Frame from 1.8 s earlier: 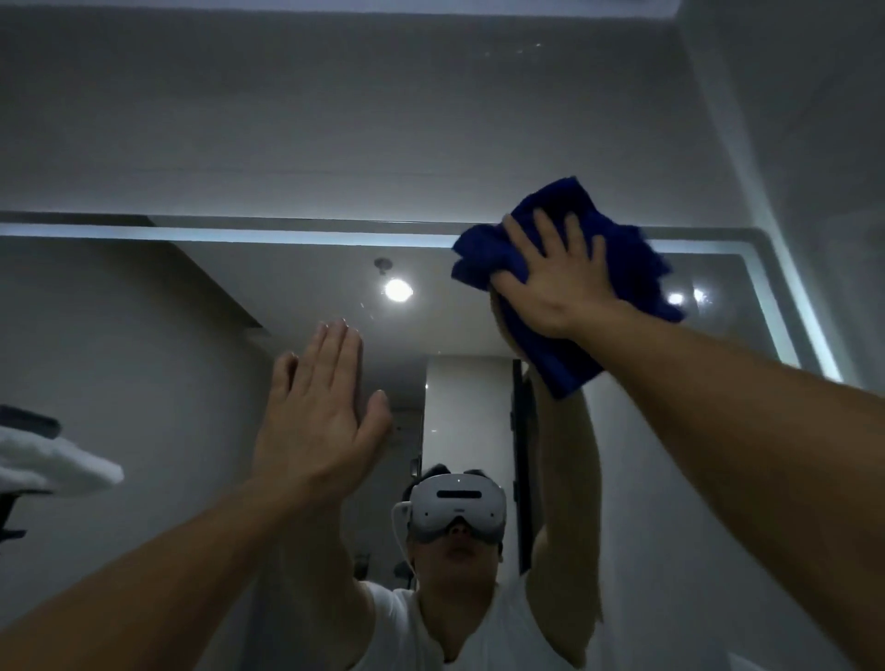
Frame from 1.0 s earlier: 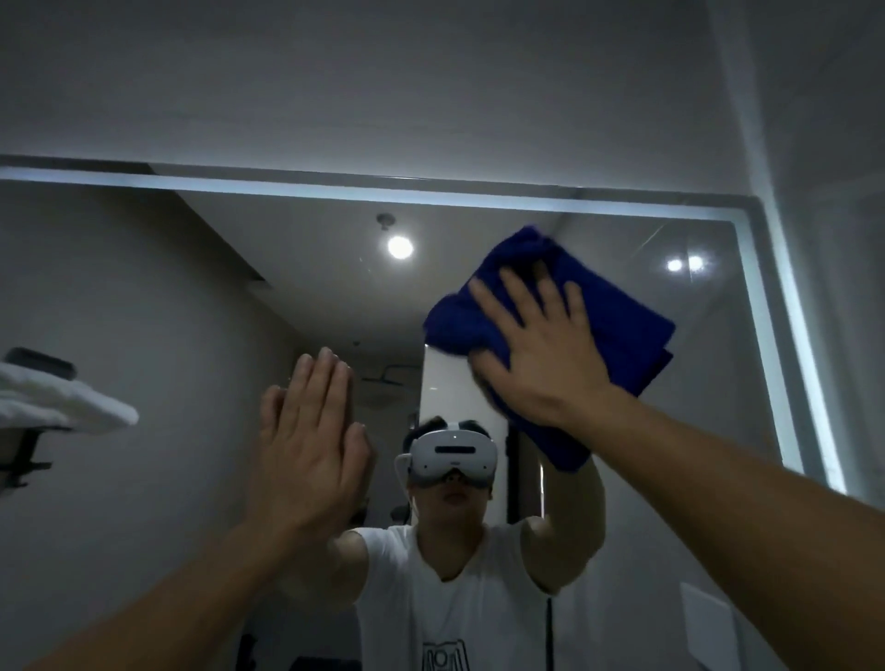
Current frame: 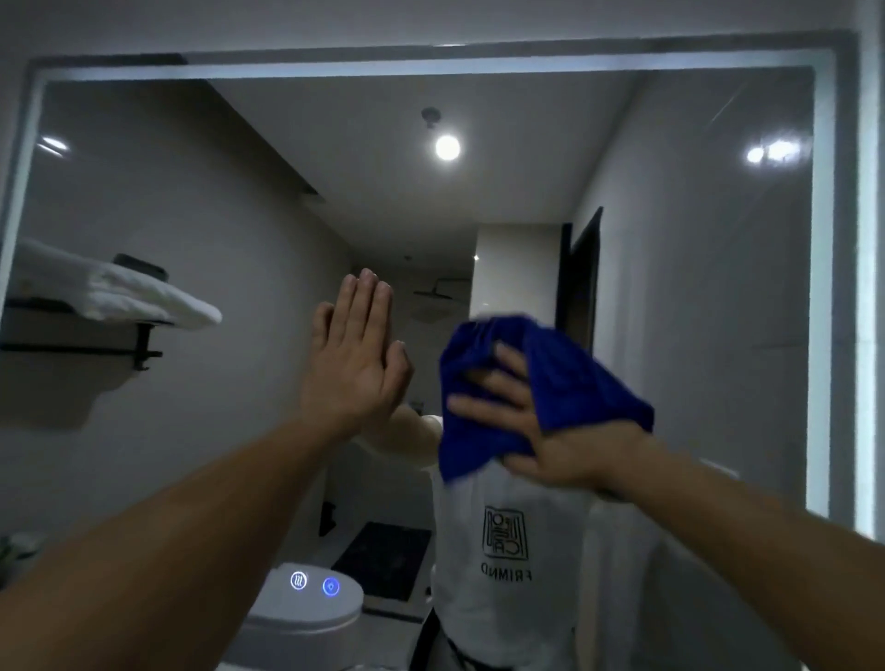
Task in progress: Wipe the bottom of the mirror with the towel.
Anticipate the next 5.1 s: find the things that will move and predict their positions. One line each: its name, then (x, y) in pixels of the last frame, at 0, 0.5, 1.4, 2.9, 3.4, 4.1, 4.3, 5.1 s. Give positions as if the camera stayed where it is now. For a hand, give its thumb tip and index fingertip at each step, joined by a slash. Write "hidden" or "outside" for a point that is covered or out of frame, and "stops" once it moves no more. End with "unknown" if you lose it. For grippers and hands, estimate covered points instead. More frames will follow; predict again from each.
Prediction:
blue towel: (532, 398) (499, 573) (573, 516) (650, 527) (605, 506) (532, 516) (534, 448) (458, 456)
left hand: (398, 338)/(378, 280) (396, 339)/(377, 282) (376, 429)/(368, 363) (373, 431)/(365, 364) (371, 430)/(366, 364) (372, 430)/(367, 366) (375, 429)/(369, 367) (319, 330)/(323, 281)
right hand: (492, 452)/(455, 392) (438, 622)/(430, 538) (518, 526)/(519, 450) (564, 519)/(591, 446) (530, 502)/(552, 429) (470, 529)/(475, 449) (452, 443)/(485, 375) (400, 485)/(389, 411)

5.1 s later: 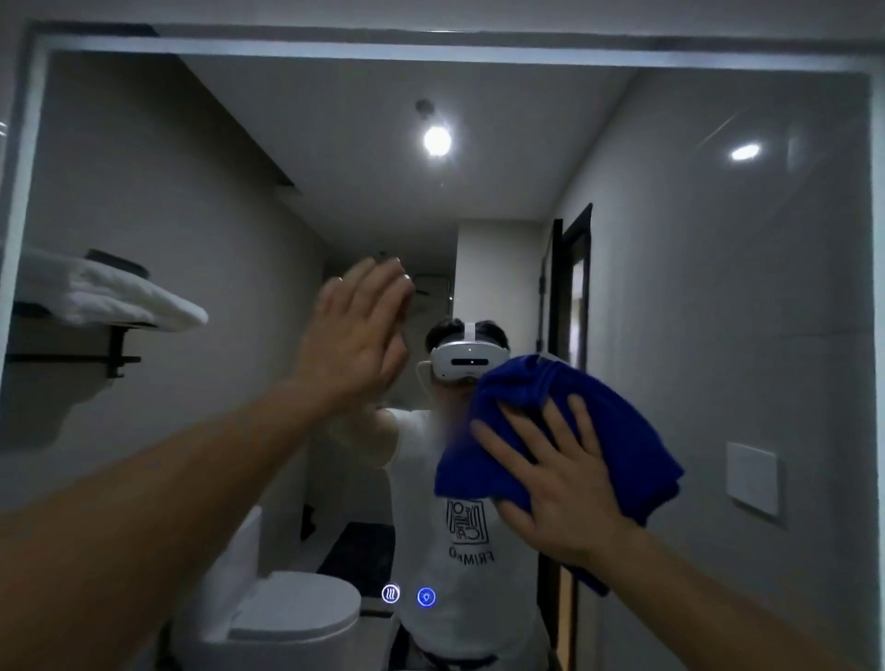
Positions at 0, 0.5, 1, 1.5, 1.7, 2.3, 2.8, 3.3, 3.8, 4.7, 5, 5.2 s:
blue towel: (556, 454) (493, 408) (494, 371) (510, 322) (461, 416) (465, 372) (479, 217) (505, 84) (492, 82) (431, 294) (467, 238) (436, 314)
left hand: (400, 330)/(398, 278) (367, 298)/(359, 235) (350, 322)/(327, 260) (350, 324)/(325, 262) (350, 325)/(326, 262) (348, 320)/(333, 266) (343, 320)/(336, 267) (324, 288)/(306, 222) (319, 281)/(293, 215) (300, 359)/(279, 301) stops
right hand: (494, 487)/(477, 412) (419, 430)/(424, 359) (418, 376)/(434, 306) (448, 336)/(444, 274) (401, 457)/(382, 392) (413, 416)/(388, 356) (413, 227)/(410, 155) (435, 65)/outside (428, 73)/(436, 9) (363, 331)/(343, 264) (407, 263)/(390, 201) (365, 336)/(362, 266)

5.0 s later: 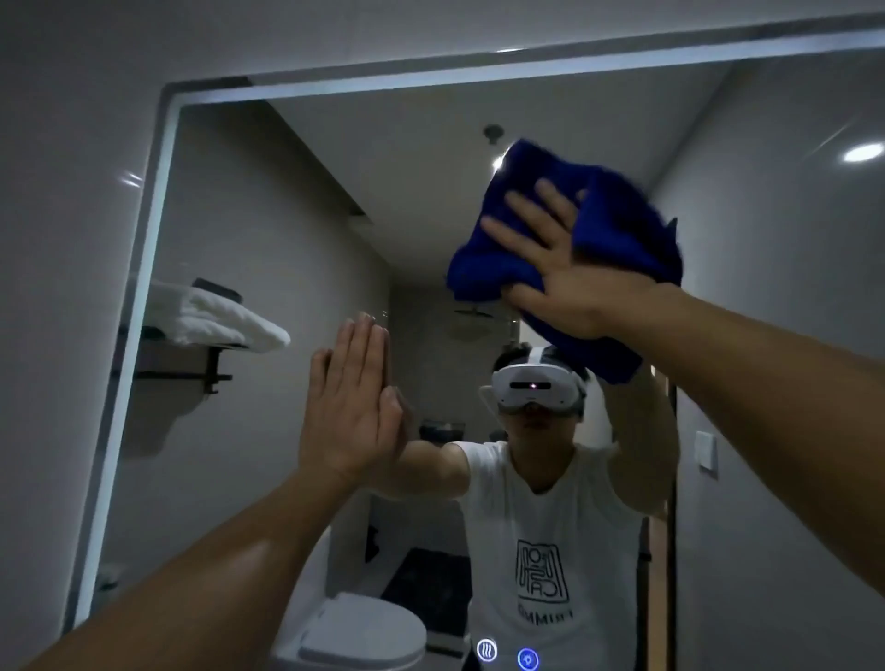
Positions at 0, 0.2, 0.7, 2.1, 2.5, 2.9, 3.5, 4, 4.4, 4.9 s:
blue towel: (570, 255) (536, 337) (599, 475) outside outside outside (387, 670) outside (421, 455) (455, 385)
left hand: (390, 384)/(372, 325) (385, 385)/(369, 326) (400, 486)/(392, 417) (399, 505)/(392, 436) (400, 506)/(393, 437) (403, 505)/(394, 437) (316, 416)/(310, 351) stops
right hand: (503, 283)/(486, 220) (459, 361)/(456, 287) (531, 500)/(521, 422) outside outside outside outside/(331, 632) outside/(319, 633) (357, 462)/(379, 392) (396, 396)/(410, 324)

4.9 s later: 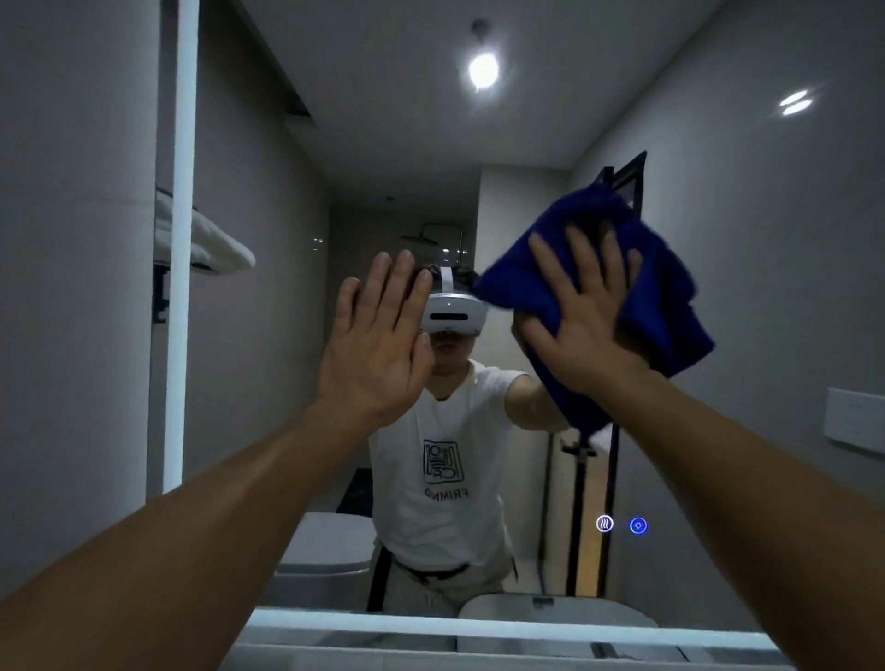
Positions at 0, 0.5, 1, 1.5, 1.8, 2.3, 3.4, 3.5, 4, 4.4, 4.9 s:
blue towel: (595, 297) (597, 323) (606, 267) (566, 309) (646, 137) (643, 126) (658, 25) (671, 1) outside outside outside
left hand: (423, 331)/(416, 268) (424, 332)/(417, 270) (424, 332)/(418, 270) (421, 333)/(415, 273) (421, 333)/(416, 274) (393, 173)/(376, 103) (399, 172)/(359, 80) (399, 172)/(360, 79) (399, 169)/(359, 80) (396, 166)/(354, 76) (398, 169)/(359, 81)
right hand: (522, 310)/(539, 235) (554, 362)/(524, 309) (566, 320)/(528, 262) (530, 369)/(484, 321) (571, 128)/(600, 54) (577, 127)/(594, 43) (591, 5)/outside outside outside outside outside

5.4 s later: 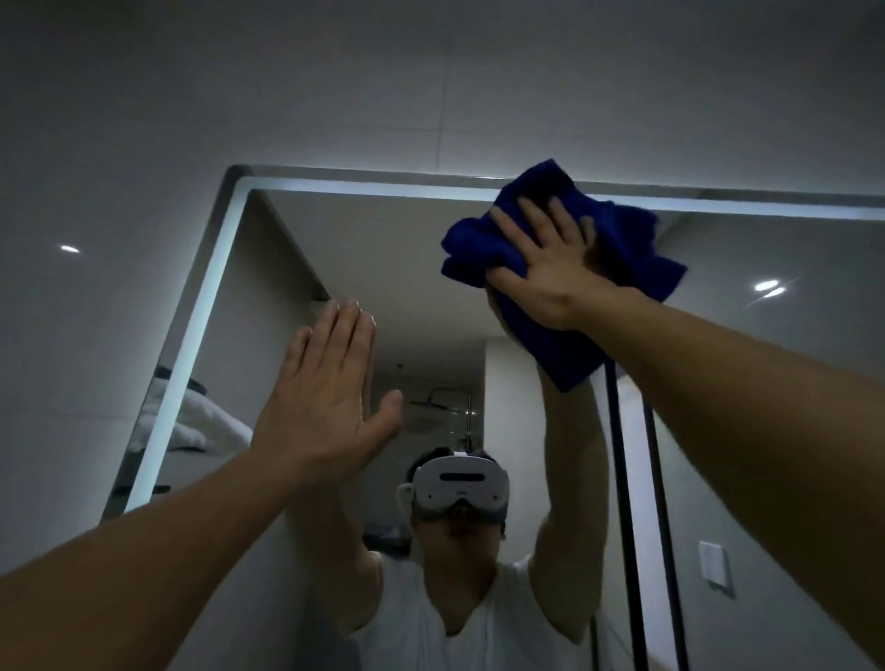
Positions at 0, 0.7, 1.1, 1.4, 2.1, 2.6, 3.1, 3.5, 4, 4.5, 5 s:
blue towel: (560, 266) (582, 310) (540, 471) (554, 416) (538, 574) outside outside outside outside outside (449, 483)
left hand: (394, 388)/(361, 305) (395, 387)/(361, 304) (381, 390)/(363, 323) (339, 536)/(322, 444) (336, 628)/(323, 536) (334, 638)/(325, 537) outside outside (239, 626)/(239, 525) (233, 607)/(233, 512) (238, 604)/(237, 514)
right hand: (494, 266)/(499, 207) (497, 303)/(515, 240) (498, 525)/(451, 449) (462, 412)/(483, 338) (440, 570)/(469, 474) outside outside outside outside outside (363, 483)/(391, 400)

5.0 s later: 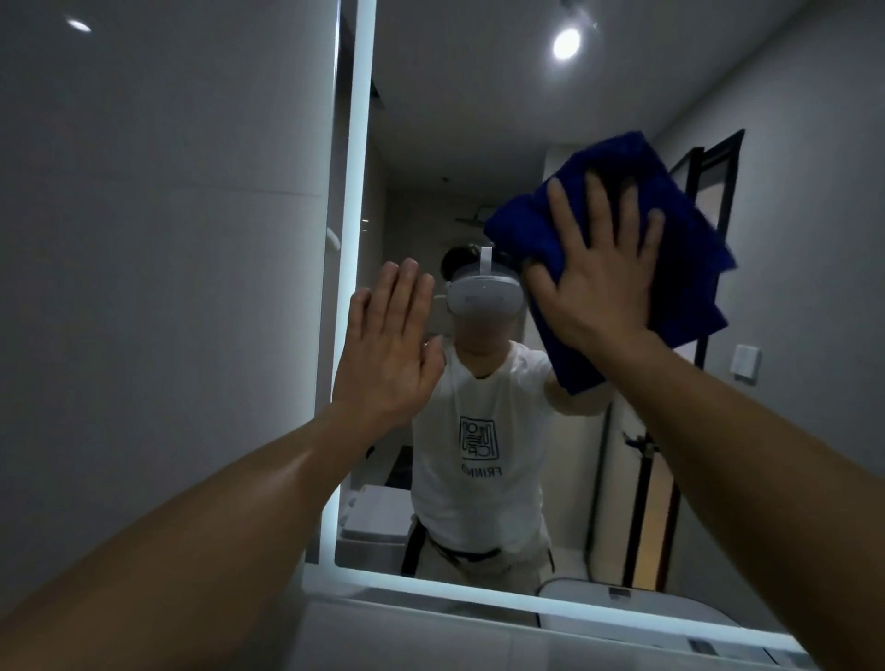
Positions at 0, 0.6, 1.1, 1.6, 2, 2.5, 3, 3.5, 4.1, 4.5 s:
blue towel: (615, 253) (603, 214) (622, 149) (642, 114) (559, 52) outside outside (561, 58) (594, 112) (504, 315)
left hand: (437, 337)/(421, 277) (424, 208)/(408, 149) (429, 168)/(400, 89) (430, 170)/(402, 100) (428, 166)/(401, 96) (430, 164)/(404, 103) (430, 166)/(404, 100) (430, 164)/(404, 98) (426, 177)/(401, 108) (393, 282)/(371, 223)
right hand: (533, 253)/(561, 178) (527, 223)/(550, 138) (558, 163)/(557, 73) (576, 131)/(577, 33) (481, 48)/outside outside outside (495, 76)/outside (519, 137)/(514, 45) (475, 365)/(433, 308)

